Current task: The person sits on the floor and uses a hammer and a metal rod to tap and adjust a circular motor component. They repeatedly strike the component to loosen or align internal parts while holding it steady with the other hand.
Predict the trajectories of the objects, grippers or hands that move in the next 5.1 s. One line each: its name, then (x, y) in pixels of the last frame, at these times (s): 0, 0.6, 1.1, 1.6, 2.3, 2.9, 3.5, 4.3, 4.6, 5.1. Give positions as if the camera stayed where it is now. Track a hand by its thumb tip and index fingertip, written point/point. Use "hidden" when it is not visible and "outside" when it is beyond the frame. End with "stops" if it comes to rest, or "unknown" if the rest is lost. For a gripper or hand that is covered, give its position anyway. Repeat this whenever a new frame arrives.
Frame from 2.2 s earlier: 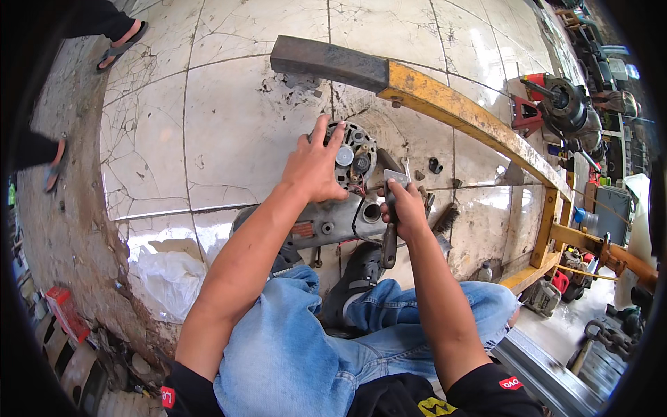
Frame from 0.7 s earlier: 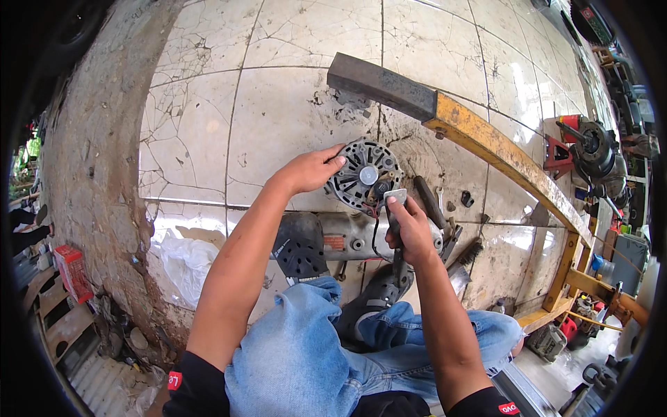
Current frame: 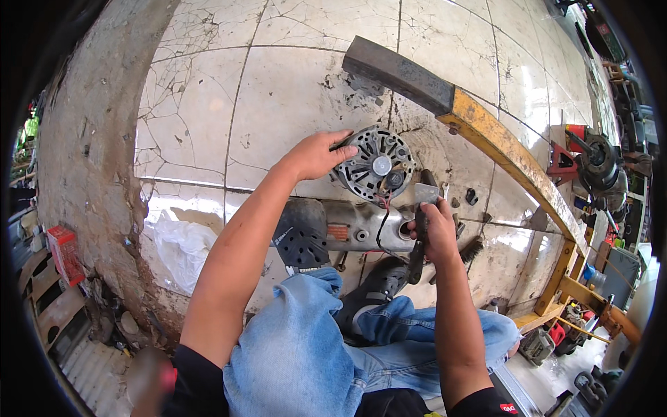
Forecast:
metal scraper with dark handle: (421, 231) (417, 240) (424, 226) (423, 219) (424, 217) (423, 218) (407, 230) (403, 233) (394, 236) (395, 236)
left hand: (357, 150)/(353, 134) (385, 166)/(381, 120) (379, 190)/(379, 124) (358, 207)/(380, 126) (349, 201)/(381, 127) (352, 201)/(378, 126) (355, 208)/(376, 126) stops
right hand: (423, 202)/(425, 195) (410, 215)/(428, 195) (412, 190)/(420, 194) (405, 183)/(413, 190) (408, 181)/(417, 187) (404, 184)/(416, 189) (392, 195)/(402, 200) (393, 200)/(401, 203) (387, 204)/(397, 205) (389, 206)/(398, 205)

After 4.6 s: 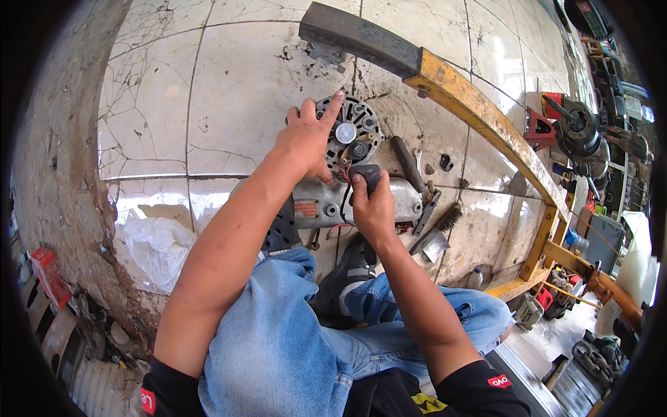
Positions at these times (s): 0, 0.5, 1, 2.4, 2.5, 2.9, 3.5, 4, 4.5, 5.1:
metal scraper with dark handle: (367, 210) (367, 210) (369, 211) (366, 212) (368, 215) (382, 211) (376, 202) (399, 191) (401, 174) (398, 180)
left hand: (324, 180)/(337, 93) (325, 181)/(334, 93) (325, 181)/(334, 95) (326, 179)/(334, 94) (327, 183)/(333, 94) (330, 181)/(326, 92) (330, 182)/(322, 92) (327, 182)/(325, 91) (324, 182)/(330, 92) (326, 182)/(331, 93)
right hand: (356, 176)/(367, 176) (358, 178)/(368, 176) (364, 176)/(374, 176) (358, 182)/(366, 181) (360, 183)/(367, 183) (370, 177)/(375, 177) (355, 180)/(375, 155) (384, 154)/(400, 142) (381, 136)/(387, 145) (376, 145)/(389, 152)

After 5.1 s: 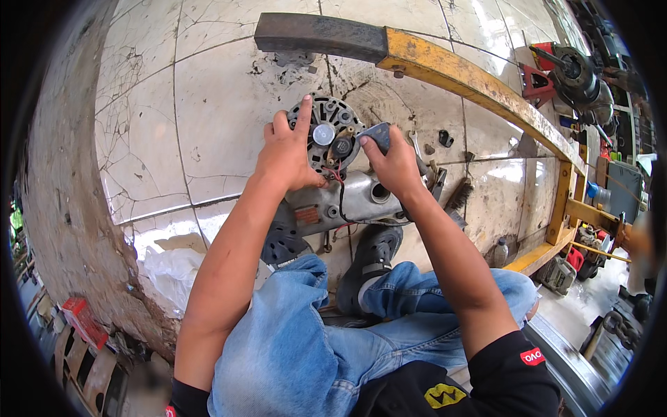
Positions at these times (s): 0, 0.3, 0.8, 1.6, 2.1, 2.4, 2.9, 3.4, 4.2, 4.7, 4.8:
metal scraper with dark handle: (393, 169) (391, 169) (395, 171) (395, 172) (395, 174) (404, 186) (390, 196) (386, 201) (383, 198) stops
left hand: (321, 186)/(304, 97) (320, 185)/(305, 97) (321, 184)/(307, 98) (323, 182)/(308, 98) (324, 182)/(309, 98) (333, 182)/(305, 102) (328, 182)/(319, 103) (323, 180)/(315, 109) stops
right hand: (362, 138)/(378, 141) (363, 143)/(380, 144) (363, 142)/(380, 142) (361, 150)/(378, 147) (366, 146)/(381, 145) (390, 149)/(390, 142) (373, 148)/(375, 153) (368, 151)/(373, 154) stops

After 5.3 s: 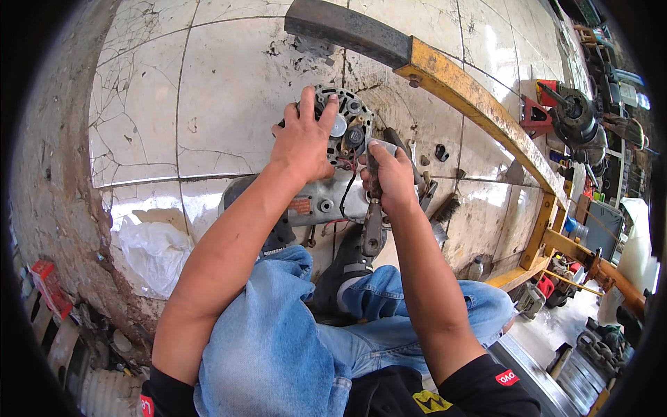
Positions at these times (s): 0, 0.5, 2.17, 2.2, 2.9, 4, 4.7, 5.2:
metal scraper with dark handle: (374, 196) (372, 199) (360, 217) (361, 213) (360, 211) (360, 213) (371, 200) (371, 200)
right hand: (372, 145)/(374, 152) (369, 146)/(371, 153) (361, 161)/(361, 167) (363, 158)/(362, 165) (363, 154)/(363, 161) (359, 160)/(357, 168) (371, 143)/(368, 151) (369, 145)/(369, 153)

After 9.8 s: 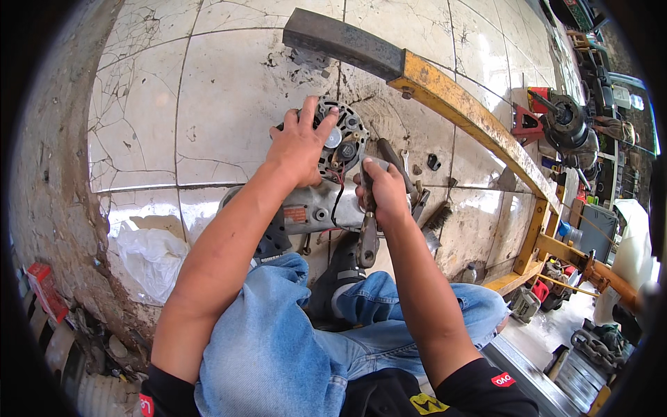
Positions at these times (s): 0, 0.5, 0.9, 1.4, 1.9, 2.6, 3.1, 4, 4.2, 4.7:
metal scraper with dark handle: (370, 211) (369, 202) (369, 209) (368, 206) (371, 197) (377, 210) (380, 201) (374, 208) (373, 202) (390, 204)
right hand: (367, 159)/(366, 165) (367, 151)/(367, 155) (366, 154)/(365, 159) (365, 155)/(364, 160) (370, 147)/(368, 155) (376, 155)/(374, 164) (368, 146)/(371, 157) (365, 150)/(366, 160) (365, 148)/(366, 158) (390, 157)/(393, 159)

